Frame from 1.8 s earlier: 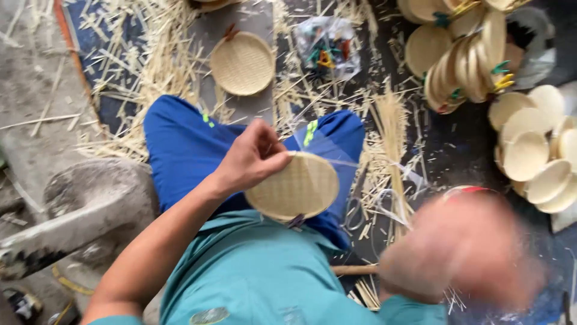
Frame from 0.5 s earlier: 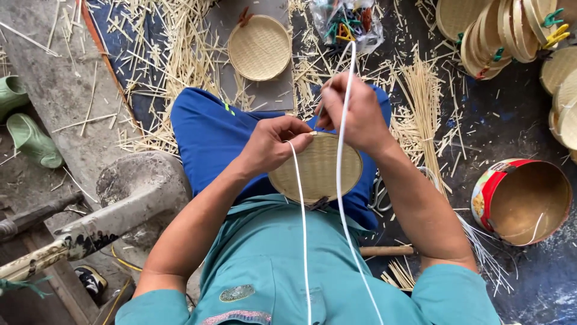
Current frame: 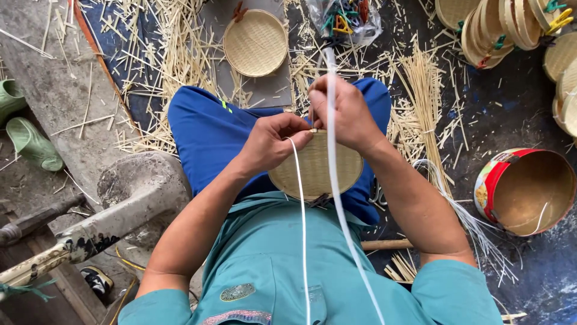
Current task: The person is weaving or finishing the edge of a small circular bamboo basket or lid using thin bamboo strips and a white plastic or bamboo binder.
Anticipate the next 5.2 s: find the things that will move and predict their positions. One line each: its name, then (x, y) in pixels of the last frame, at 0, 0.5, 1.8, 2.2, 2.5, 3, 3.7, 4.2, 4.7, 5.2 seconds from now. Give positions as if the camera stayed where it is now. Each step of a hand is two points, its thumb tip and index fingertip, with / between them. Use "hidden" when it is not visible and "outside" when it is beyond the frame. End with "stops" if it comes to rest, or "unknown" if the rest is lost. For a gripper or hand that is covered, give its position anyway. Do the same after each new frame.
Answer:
round woven bamboo tray with a purple clip: (316, 165) (311, 164) (269, 113) (304, 163) (306, 165) (308, 166) (303, 154) (305, 149) (277, 123) (299, 162)
white plastic binding strip: (334, 172) (321, 173) (356, 154) (369, 160) (357, 160) (344, 165) (296, 128) (349, 151) (283, 159) (302, 184)
left hand: (309, 135)/(309, 132) (302, 133)/(305, 127) (235, 84)/(236, 77) (307, 142)/(309, 130) (309, 144)/(311, 130) (311, 148)/(312, 136) (290, 120)/(293, 116) (288, 117)/(291, 112) (245, 93)/(246, 90) (303, 129)/(301, 123)
right hand: (317, 88)/(314, 92) (306, 116)/(311, 113) unknown

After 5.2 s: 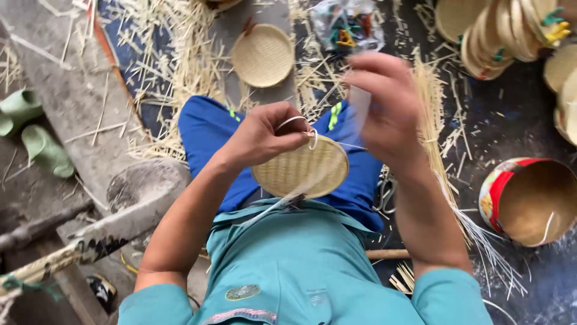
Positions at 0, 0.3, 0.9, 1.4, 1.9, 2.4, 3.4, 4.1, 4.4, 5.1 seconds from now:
white plastic binding strip: (302, 188) (286, 155) (272, 173) (259, 175) (269, 172) (278, 175) (277, 172) (258, 163) (292, 155) (327, 130)
left hand: (304, 136)/(301, 130) (311, 138)/(295, 119) (297, 127)/(297, 121) (297, 127)/(294, 123) (297, 128)/(298, 125) (301, 131)/(301, 125) (301, 130)/(302, 123) (298, 128)/(301, 122) (294, 128)/(299, 120) (310, 141)/(308, 128)
right hand: (379, 96)/(369, 82) (309, 98)/(306, 89) (314, 132)/(318, 123) (304, 138)/(308, 138) (318, 132)/(313, 131) (310, 128)/(313, 129) (306, 114)/(314, 114) (288, 162)/(288, 153) (287, 208)/(288, 207) (313, 127)/(312, 119)

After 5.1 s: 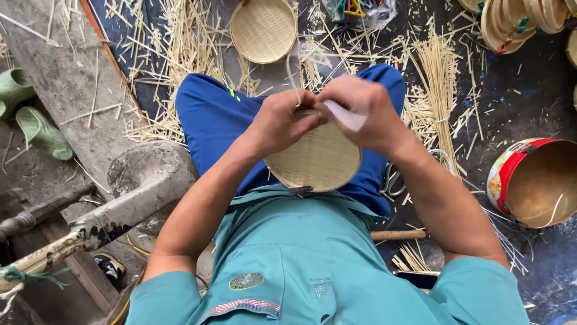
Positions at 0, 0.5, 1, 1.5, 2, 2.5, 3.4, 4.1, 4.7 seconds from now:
round woven bamboo tray with a purple clip: (313, 153) (325, 162) (312, 150) (311, 153) (311, 145) (316, 152) (316, 153) (309, 149) (307, 151)
white plastic binding strip: (338, 110) (350, 94) (438, 69) (349, 103) (376, 86) (411, 79) (298, 89) (366, 82) (293, 94)
left hand: (318, 122)/(316, 107) (329, 131)/(327, 110) (311, 121)/(311, 110) (311, 126)/(316, 116) (307, 117)/(313, 108) (290, 120)/(298, 114) (303, 117)/(309, 115) (293, 116)/(299, 113) (290, 126)/(299, 116)
right hand: (323, 107)/(322, 98) (336, 119)/(333, 124) (575, 52)/(561, 52) (370, 107)/(371, 109) (416, 76)/(415, 91) (341, 112)/(336, 111) (330, 114)/(331, 110) (322, 120)/(322, 114) (313, 119)/(303, 124)

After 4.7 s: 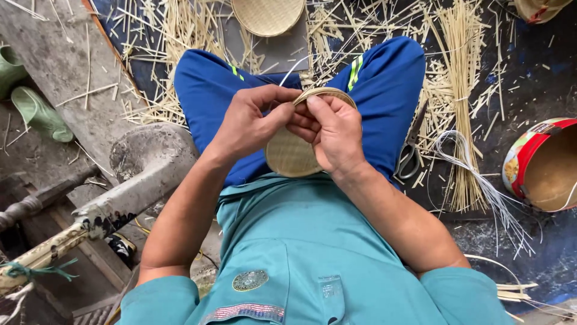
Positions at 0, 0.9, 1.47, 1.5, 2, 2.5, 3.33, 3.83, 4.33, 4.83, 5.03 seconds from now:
white plastic binding strip: (293, 70) (373, 61) (435, 59) (435, 59) (306, 66) (311, 65) (458, 24) (278, 189) (310, 206) (328, 148) (320, 142)
left hand: (289, 106)/(300, 95) (300, 94)/(310, 90) (306, 94)/(316, 90) (306, 94)/(316, 90) (311, 90)/(313, 88) (310, 93)/(310, 91) (291, 91)/(289, 91) (299, 98)/(298, 97) (305, 96)/(307, 95) stops
right hand: (316, 97)/(305, 103) (326, 102)/(318, 104) (333, 94)/(335, 90) (332, 95)/(332, 90) (329, 90)/(328, 90) (324, 86)/(324, 80) unknown

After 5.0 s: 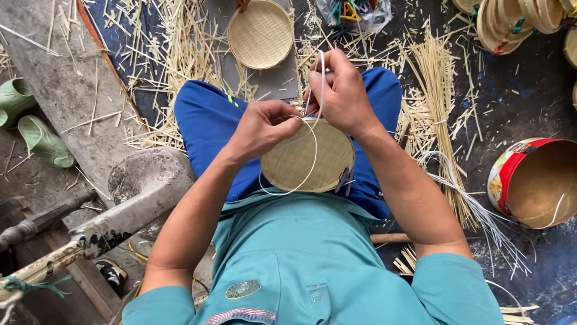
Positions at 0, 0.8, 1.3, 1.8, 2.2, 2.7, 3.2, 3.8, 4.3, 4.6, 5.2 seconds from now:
round woven bamboo tray with a purple clip: (307, 155) (307, 158) (308, 158) (301, 152) (305, 155) (296, 143) (273, 125) (313, 162) (315, 162) (316, 163) (304, 151)
white plastic binding strip: (314, 164) (322, 167) (324, 164) (289, 159) (285, 145) (288, 132) (346, 154) (381, 164) (353, 157) (329, 175) (281, 167)
left hand: (299, 121)/(301, 120) (299, 122)/(300, 120) (300, 123)/(297, 125) (286, 117)/(287, 113) (295, 120)/(297, 116) (276, 106)/(279, 103) (241, 92)/(244, 88) (311, 139)/(314, 129) (314, 141)/(317, 130) (316, 140)/(317, 133) (289, 120)/(290, 113)
right hand: (312, 72)/(317, 71) (302, 84)/(302, 80) (304, 106)/(302, 106) (293, 130)/(299, 126) (301, 143)/(310, 140) (342, 200)/(335, 181) unknown

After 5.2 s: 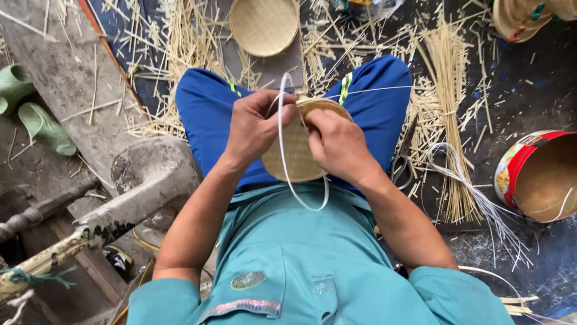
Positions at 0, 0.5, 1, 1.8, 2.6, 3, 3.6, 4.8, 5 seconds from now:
round woven bamboo tray with a purple clip: (307, 141) (307, 145) (273, 110) (312, 160) (307, 152) (307, 153) (312, 157) stops
white plastic binding strip: (283, 158) (289, 74) (303, 171) (279, 115) (304, 126) (300, 126) (311, 133) (304, 131) (307, 141)
left hand: (292, 109)/(293, 101) (290, 113)/(293, 106) (244, 73)/(243, 69) (321, 123)/(302, 75) (305, 111)/(305, 105) (306, 112)/(303, 105) (314, 117)/(317, 113) (310, 114)/(308, 111) (312, 119)/(311, 112)
right hand: (315, 130)/(311, 121) (301, 143)/(308, 145) (407, 263)/(404, 247) (315, 117)/(302, 106) (394, 94)/(405, 87) (332, 133)/(333, 130) (338, 135)/(345, 133) (318, 114)/(321, 108) (318, 97)/(323, 97)

